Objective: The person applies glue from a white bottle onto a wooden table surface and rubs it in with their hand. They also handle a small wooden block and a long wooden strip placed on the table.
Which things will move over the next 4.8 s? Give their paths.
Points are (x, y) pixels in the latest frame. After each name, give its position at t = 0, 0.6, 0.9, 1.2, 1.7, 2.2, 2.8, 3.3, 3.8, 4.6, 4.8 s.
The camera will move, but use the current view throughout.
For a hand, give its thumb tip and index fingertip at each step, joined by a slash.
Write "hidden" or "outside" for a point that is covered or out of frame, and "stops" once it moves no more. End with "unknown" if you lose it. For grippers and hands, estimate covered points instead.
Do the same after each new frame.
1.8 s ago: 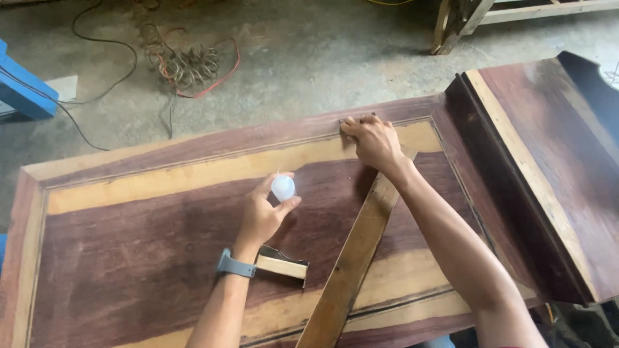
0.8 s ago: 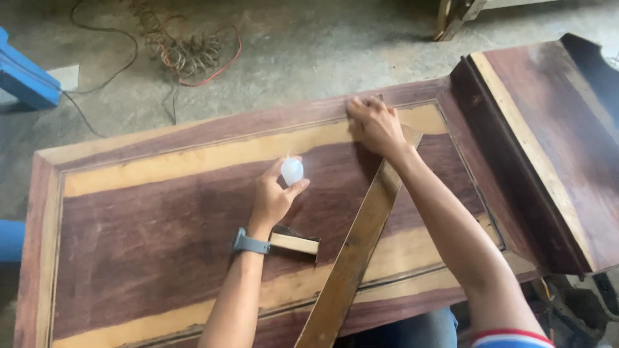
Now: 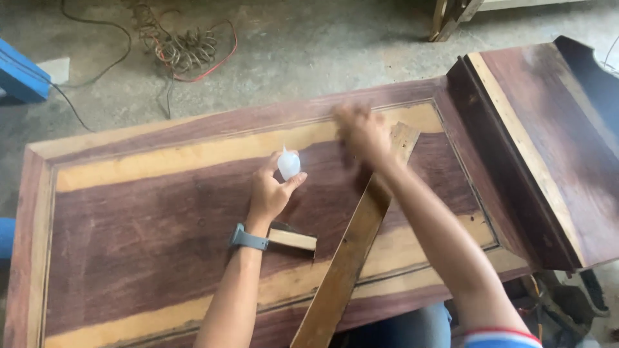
white glue bottle: (289, 164) (289, 165) (288, 167) (287, 166) (286, 168) (287, 168) (287, 162) (289, 161) (283, 159) (278, 160) (276, 162)
dark sandpaper piece: (352, 118) (359, 135) (362, 134) (363, 124) (354, 121) (342, 128) (367, 121) (363, 116) (357, 113) (332, 124) (361, 100)
left hand: (306, 175)/(295, 154) (306, 175)/(295, 155) (305, 177)/(294, 157) (303, 177)/(293, 157) (303, 176)/(293, 159) (305, 177)/(294, 159) (303, 171)/(292, 156) (306, 171)/(293, 155) (299, 165)/(286, 150) (296, 166)/(281, 153) (296, 169)/(282, 159)
right hand: (343, 137)/(340, 111) (351, 151)/(339, 137) (350, 151)/(342, 134) (358, 141)/(348, 127) (349, 144)/(345, 118) (337, 146)/(335, 128) (355, 131)/(361, 123) (358, 131)/(356, 122) (354, 123)/(351, 112) (329, 138)/(321, 120) (348, 104)/(352, 101)

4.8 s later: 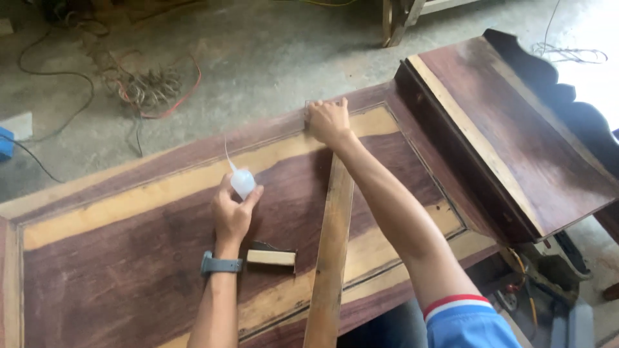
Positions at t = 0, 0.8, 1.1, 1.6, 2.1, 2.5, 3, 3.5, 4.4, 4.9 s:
white glue bottle: (243, 183) (246, 181) (245, 182) (245, 182) (243, 181) (234, 179) (346, 190) (342, 199) (295, 168) (299, 171)
dark sandpaper piece: (321, 111) (383, 109) (380, 113) (388, 131) (413, 165) (429, 213) (428, 223) (436, 218) stops
long wooden strip: (332, 251) (332, 251) (332, 251) (332, 251) (332, 251) (332, 251) (332, 251) (317, 233) (257, 231) (258, 234)
small wooden sanding block: (271, 257) (271, 257) (271, 257) (271, 257) (271, 257) (271, 257) (271, 257) (271, 257) (224, 227) (223, 225)
left hand: (263, 186)/(248, 179) (265, 185)/(250, 176) (266, 187)/(251, 178) (265, 187)/(252, 176) (263, 187)/(251, 177) (256, 184)/(241, 178) (371, 201)/(350, 187) (357, 206)/(334, 191) (313, 177)/(289, 162) (317, 177)/(292, 164)
right hand: (308, 116)/(313, 113) (370, 121)/(372, 117) (373, 121)/(364, 108) (380, 146)/(379, 126) (399, 177)/(400, 154) (418, 233)/(416, 204) (413, 236)/(418, 224) (415, 227)/(428, 208) (413, 228)/(420, 199) (414, 228)/(420, 198)

